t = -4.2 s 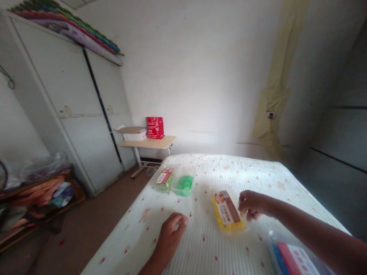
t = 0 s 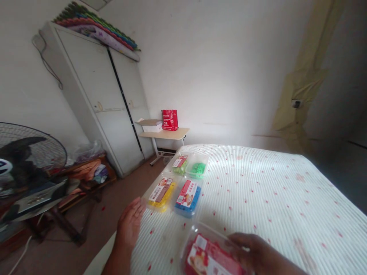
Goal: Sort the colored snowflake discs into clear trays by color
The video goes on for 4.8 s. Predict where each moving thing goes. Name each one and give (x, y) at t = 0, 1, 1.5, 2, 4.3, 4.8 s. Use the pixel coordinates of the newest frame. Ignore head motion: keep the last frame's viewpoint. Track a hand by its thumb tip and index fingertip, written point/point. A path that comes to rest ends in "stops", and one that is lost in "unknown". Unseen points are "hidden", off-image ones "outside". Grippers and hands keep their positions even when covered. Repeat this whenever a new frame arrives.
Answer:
clear tray for red pieces: (211, 258) (153, 244) hidden hidden hidden hidden
labeled lid of red pieces' tray: (210, 256) (152, 241) hidden hidden hidden hidden
bunch of red toy pieces: (212, 261) (156, 245) hidden hidden hidden hidden
left hand: (137, 206)/(138, 201) (122, 217)/(128, 207) unknown
right hand: (231, 249)/(227, 259) (253, 230)/(258, 241) unknown

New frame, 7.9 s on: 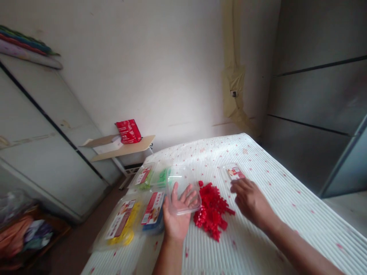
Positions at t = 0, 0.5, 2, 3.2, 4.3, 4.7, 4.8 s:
clear tray for red pieces: (183, 191) (179, 191) (256, 153) (251, 158) stops
clear tray for blue discs: (154, 212) (154, 212) (154, 212) (154, 212) (173, 209) (182, 209) (182, 209)
labeled lid of blue discs' tray: (153, 208) (153, 208) (153, 208) (152, 208) (173, 197) (183, 201) (185, 201)
bunch of red toy pieces: (212, 209) (212, 209) (210, 209) (219, 221) stops
bunch of blue snowflake discs: (154, 218) (154, 218) (154, 218) (154, 215) (171, 216) (183, 215) (183, 216)
left hand: (166, 195)/(177, 183) (161, 196)/(177, 183) (200, 207)/(196, 193) (119, 225)/(127, 218) (180, 214)/(167, 193) (175, 210)/(171, 197) unknown
right hand: (238, 199)/(232, 201) (193, 267)/(194, 265) (261, 162)/(267, 167) (161, 226)/(155, 220) (176, 207)/(176, 206) (198, 228)/(201, 222) (197, 227)/(203, 228)

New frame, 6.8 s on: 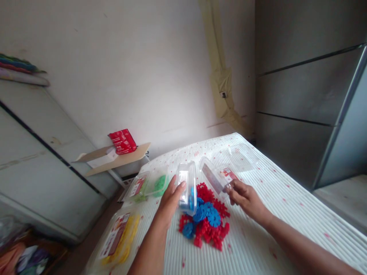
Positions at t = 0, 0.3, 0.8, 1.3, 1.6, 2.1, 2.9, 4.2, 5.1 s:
labeled lid of red pieces' tray: (231, 176) (231, 176) (231, 176) (231, 176) (231, 176) (231, 176) (231, 176) (228, 178) (199, 188)
clear tray for blue discs: (187, 188) (185, 193) (182, 198) (192, 204) (194, 204) (197, 172) (206, 163) stops
labeled lid of blue discs' tray: (214, 177) (213, 175) (209, 180) (195, 191) (196, 189) (200, 166) (204, 160) (183, 200) (183, 199)
bunch of blue snowflake discs: (201, 213) (180, 222) stops
left hand: (181, 184)/(176, 176) (172, 190)/(175, 180) (164, 200)/(172, 187) (174, 204)/(176, 189) (183, 207)/(178, 191) (175, 201)/(170, 189) (175, 202)/(172, 195) (179, 201)/(181, 196) (178, 200)/(180, 195)
right hand: (227, 188)/(229, 196) (227, 195)/(226, 196) (225, 196)/(222, 196) (220, 212)/(216, 208) (215, 218)/(211, 213) (217, 186)/(215, 186) (213, 168)/(213, 165) (240, 192)/(238, 194) (217, 192)/(222, 195)

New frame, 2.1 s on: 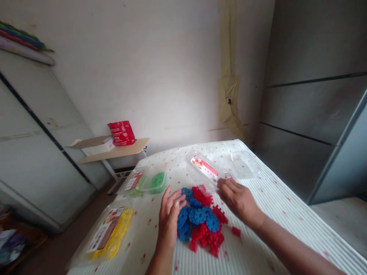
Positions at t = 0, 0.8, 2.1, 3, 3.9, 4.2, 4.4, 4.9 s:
labeled lid of red pieces' tray: (230, 179) (230, 179) (229, 184) (202, 190) (187, 197) (200, 193) (216, 191) (227, 194)
clear tray for blue discs: (202, 173) (208, 166) (213, 165) stops
labeled lid of blue discs' tray: (204, 167) (207, 163) (184, 200) (183, 199) (181, 205) (175, 196) (175, 195) (178, 196)
left hand: (175, 200)/(170, 187) (174, 201)/(171, 194) (180, 201)/(181, 196) (179, 200)/(180, 195) (174, 199)/(174, 189) (165, 198)/(170, 189) (167, 199)/(169, 191) (170, 199)/(172, 190)
right hand: (220, 190)/(218, 190) (214, 171)/(215, 169) (241, 199)/(237, 201) (222, 196)/(226, 200) (209, 203)/(212, 206) (221, 203)/(224, 204) (235, 208)/(230, 207) (235, 208)/(235, 214)

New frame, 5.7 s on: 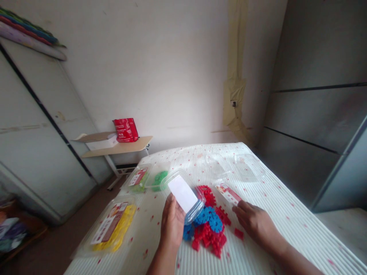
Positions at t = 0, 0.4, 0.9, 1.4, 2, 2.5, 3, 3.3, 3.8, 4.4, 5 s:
labeled lid of red pieces' tray: (230, 195) (230, 194) (226, 181) (192, 191) (147, 254) (132, 274) (133, 272) (133, 272) (133, 272) (133, 272) hidden
labeled lid of blue discs' tray: (183, 194) (183, 193) (186, 194) (188, 204) (146, 258) outside (132, 274) (132, 274) (132, 274) (132, 274) hidden
clear tray of yellow discs: (112, 227) (112, 227) (112, 227) (112, 227) (112, 227) (112, 227) (112, 227) (112, 227) (112, 227) (109, 229) (178, 224)
labeled lid of yellow discs' tray: (110, 223) (110, 223) (110, 223) (110, 223) (110, 223) (110, 223) (110, 223) (110, 223) (110, 223) (105, 224) (176, 212)
bunch of red toy pieces: (211, 228) (211, 228) (211, 228) (211, 228) (211, 228) (206, 211) (210, 213) (214, 213) (213, 213) (228, 235) (228, 235)
bunch of blue snowflake discs: (202, 220) (202, 220) (202, 220) (202, 220) (202, 220) (191, 209) (198, 203) (202, 200) (200, 206) (231, 223) (231, 223)
left hand: (174, 196)/(177, 188) (175, 196)/(177, 188) (174, 195)/(178, 185) (174, 196)/(179, 185) (140, 240)/(145, 230) (118, 264)/(119, 253) (118, 268)/(120, 256) (113, 260)/(116, 249) (112, 241)/(87, 227) (103, 243)/(94, 231) (160, 249)/(161, 211)
right hand: (240, 211)/(239, 219) (241, 211)/(240, 216) (248, 197)/(248, 195) (222, 201)/(221, 204) (214, 235)/(214, 245) (170, 243)/(162, 226) (187, 229)/(184, 220) (201, 221)/(198, 221) (203, 227)/(201, 227) (203, 230)/(200, 226) (213, 219)/(202, 192)

